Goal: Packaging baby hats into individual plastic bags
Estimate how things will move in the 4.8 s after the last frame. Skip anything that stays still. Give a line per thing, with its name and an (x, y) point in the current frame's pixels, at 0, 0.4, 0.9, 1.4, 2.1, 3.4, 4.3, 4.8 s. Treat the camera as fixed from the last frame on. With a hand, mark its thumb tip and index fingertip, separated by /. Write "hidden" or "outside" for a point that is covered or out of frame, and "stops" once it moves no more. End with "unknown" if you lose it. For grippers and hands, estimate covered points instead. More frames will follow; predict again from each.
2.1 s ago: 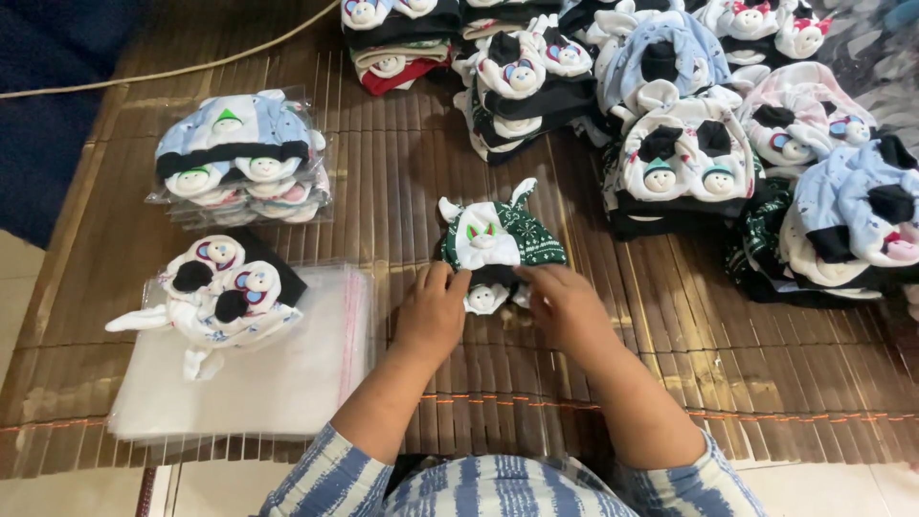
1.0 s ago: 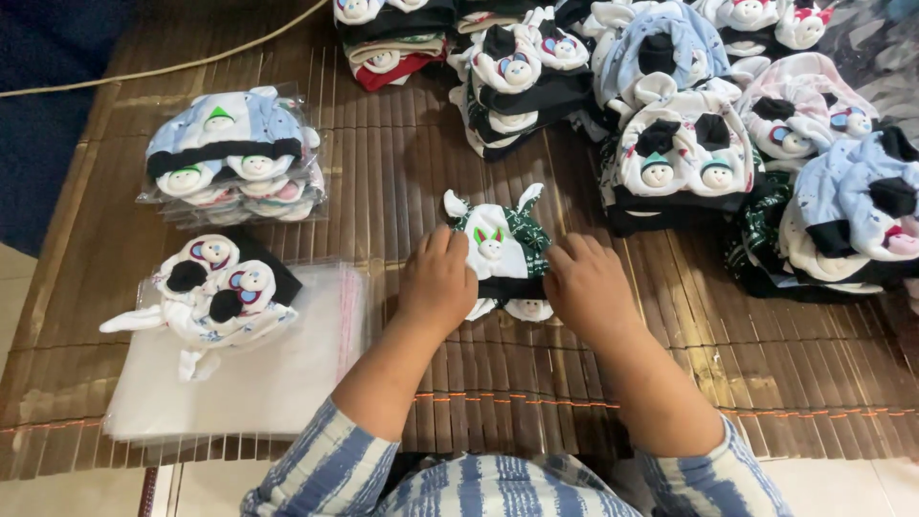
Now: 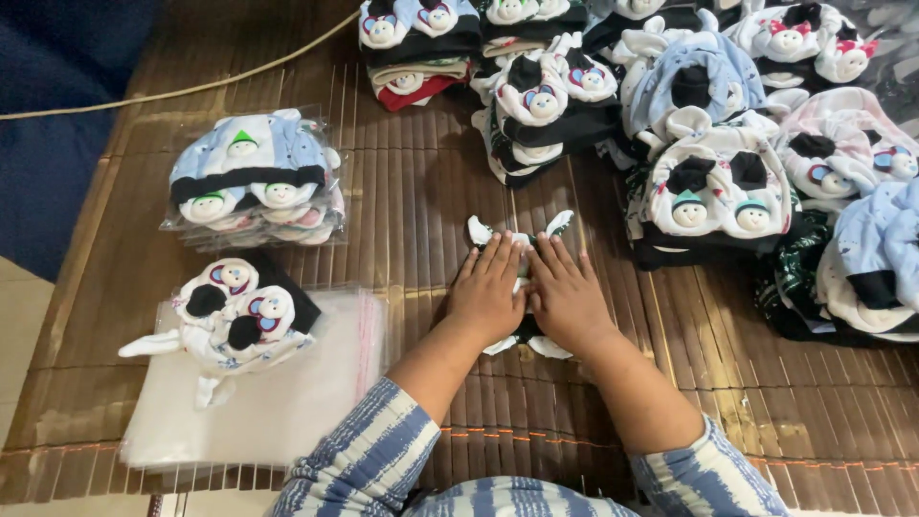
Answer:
green patterned baby hat with booties: (523, 284) (519, 287) (512, 292) (510, 292) (512, 289) (522, 285) (520, 308) (520, 308)
clear plastic bag: hidden hidden hidden hidden hidden hidden (274, 396) (339, 390)
left hand: (523, 292)/(518, 245) (528, 287)/(517, 240) (296, 241)/(292, 167) (274, 217)/(273, 168) (292, 237)/(279, 165) (511, 298)/(503, 258) (285, 355)/(278, 304) (280, 353)/(274, 304)
right hand: (537, 292)/(530, 249) (539, 294)/(524, 255) (535, 295)/(522, 256) (534, 296)/(520, 257) (534, 294)/(520, 255) (511, 307)/(507, 272) (339, 414)/(321, 412) (411, 394)/(410, 396)

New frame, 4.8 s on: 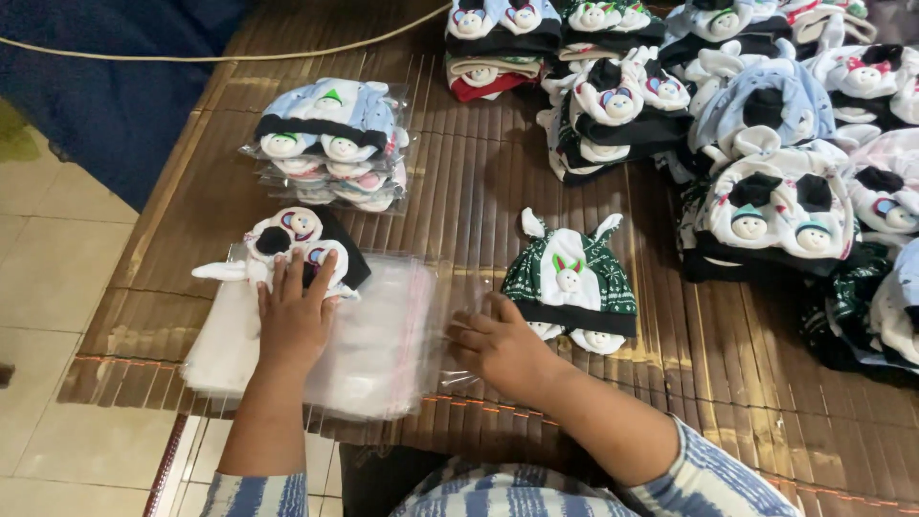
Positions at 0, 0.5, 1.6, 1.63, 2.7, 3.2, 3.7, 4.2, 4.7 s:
green patterned baby hat with booties: (570, 287) (570, 287) (568, 279) (569, 279) (616, 306) (615, 307) (612, 277) (604, 281) (603, 284)
clear plastic bag: (395, 327) (479, 309) (450, 297) (450, 298) (433, 277) (433, 277) (433, 277) (433, 277) (441, 288)
left hand: (332, 300)/(335, 253) (402, 292)/(408, 248) (441, 307)/(490, 273) (441, 306)/(490, 273) (569, 296)/(539, 276) (591, 308)/(552, 281) (606, 302)/(591, 282) (572, 345)/(570, 306) (421, 392)/(432, 356)
right hand: (453, 350)/(452, 352) (546, 351)/(532, 338) (596, 294)/(632, 291) (596, 295)/(632, 290) (640, 311)/(664, 302) (625, 323)/(662, 317) (611, 307)/(641, 266) (583, 334)/(589, 286) (600, 332)/(609, 282)

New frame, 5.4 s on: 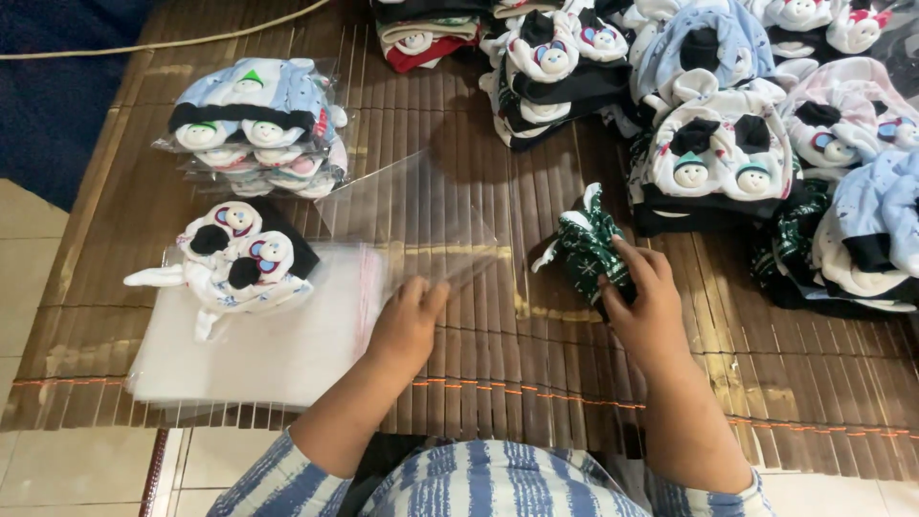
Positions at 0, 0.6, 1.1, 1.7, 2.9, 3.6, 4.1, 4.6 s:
green patterned baby hat with booties: (592, 256) (598, 261) (557, 347) (562, 312) (521, 283) (524, 263) (503, 274) (516, 256)
clear plastic bag: (409, 237) (433, 233) (446, 235) (449, 239) (452, 239) (478, 225) (450, 235) (470, 227)
left hand: (431, 305)/(436, 295) (462, 293)/(460, 272) (470, 303)/(471, 265) (486, 300)/(513, 282) (477, 290)/(483, 274) (538, 319)/(551, 299) (505, 308)/(509, 272) (525, 321)/(542, 290)
right hand: (600, 284)/(612, 239) (610, 309)/(611, 256) (579, 358)/(564, 315) (569, 318)/(574, 276) (537, 325)/(521, 293) (537, 312)/(567, 289) (514, 336)/(530, 276) (529, 318)/(561, 277)

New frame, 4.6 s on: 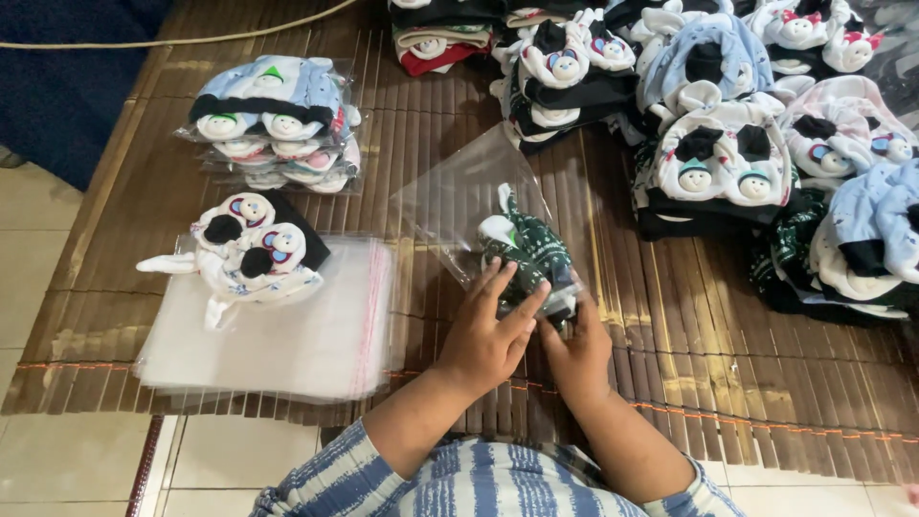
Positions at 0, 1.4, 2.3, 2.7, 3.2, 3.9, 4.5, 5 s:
green patterned baby hat with booties: (526, 256) (516, 252) (503, 229) (499, 224) (504, 231) (504, 230) (504, 234) (508, 239)
clear plastic bag: (485, 223) (504, 253) (507, 246) (505, 244) (513, 255) (507, 254) (509, 260) (510, 274)
left hand: (534, 319)/(552, 289) (552, 343)/(571, 312) (551, 342)/(568, 313) (549, 342)/(566, 314) (502, 362)/(532, 330) (455, 289)/(431, 260) (447, 284)/(428, 258) (471, 247)/(462, 216)
right hand: (535, 318)/(568, 278) (511, 329)/(497, 288) (478, 295)/(469, 260) (482, 295)/(476, 258) (573, 374)/(552, 367) (582, 296)/(586, 293) (586, 314)/(588, 314) (559, 259)/(572, 242)

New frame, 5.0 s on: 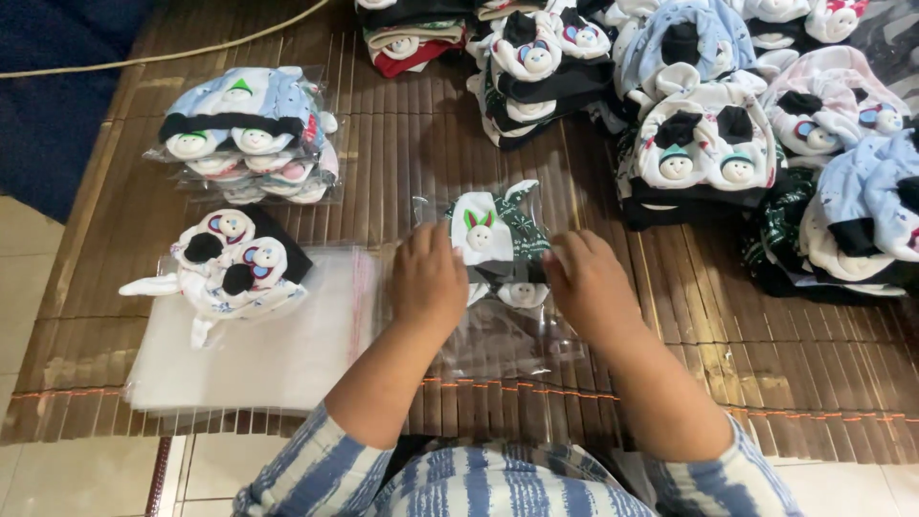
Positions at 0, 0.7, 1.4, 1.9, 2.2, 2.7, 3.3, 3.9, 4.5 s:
left hand: (456, 254)/(445, 223) (481, 248)/(478, 202) (481, 246)/(479, 203) (483, 246)/(473, 202) (461, 228)/(456, 194) (483, 256)/(472, 217) (480, 256)/(469, 213) (494, 300)/(487, 252) (421, 307)/(408, 315)
right hand: (545, 261)/(557, 243) (487, 244)/(496, 203) (488, 242)/(494, 203) (487, 242)/(496, 205) (500, 230)/(512, 191) (489, 261)/(489, 221) (490, 261)/(492, 220) (494, 309)/(494, 261) (573, 304)/(578, 302)

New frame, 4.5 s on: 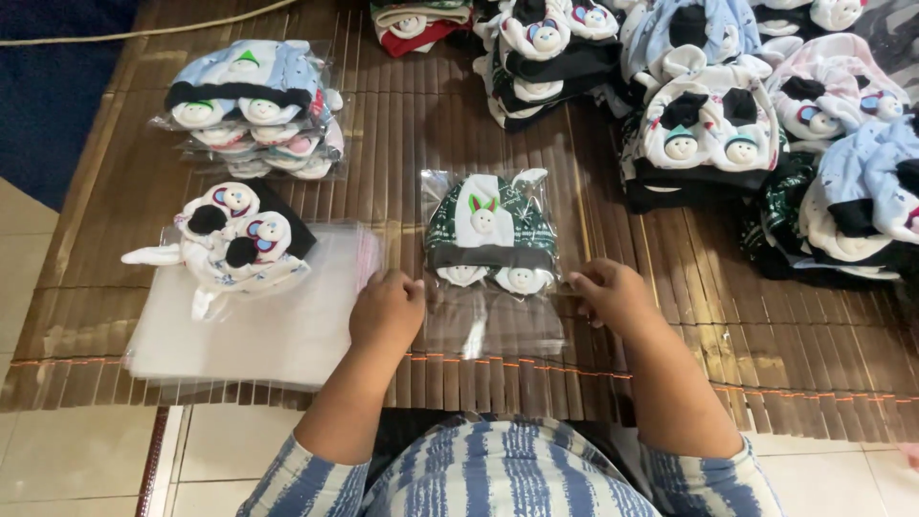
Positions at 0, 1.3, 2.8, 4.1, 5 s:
clear plastic bag: (491, 263) (493, 261) (489, 258) (495, 224) (499, 238)
left hand: (422, 281)/(409, 289) (417, 276)/(413, 276) (423, 285)/(423, 279) (419, 277)/(403, 228) (426, 309)/(422, 252)
right hand: (573, 279)/(578, 278) (563, 275)/(566, 278) (561, 286)/(561, 283) (577, 274)/(577, 268) (569, 298)/(575, 298)

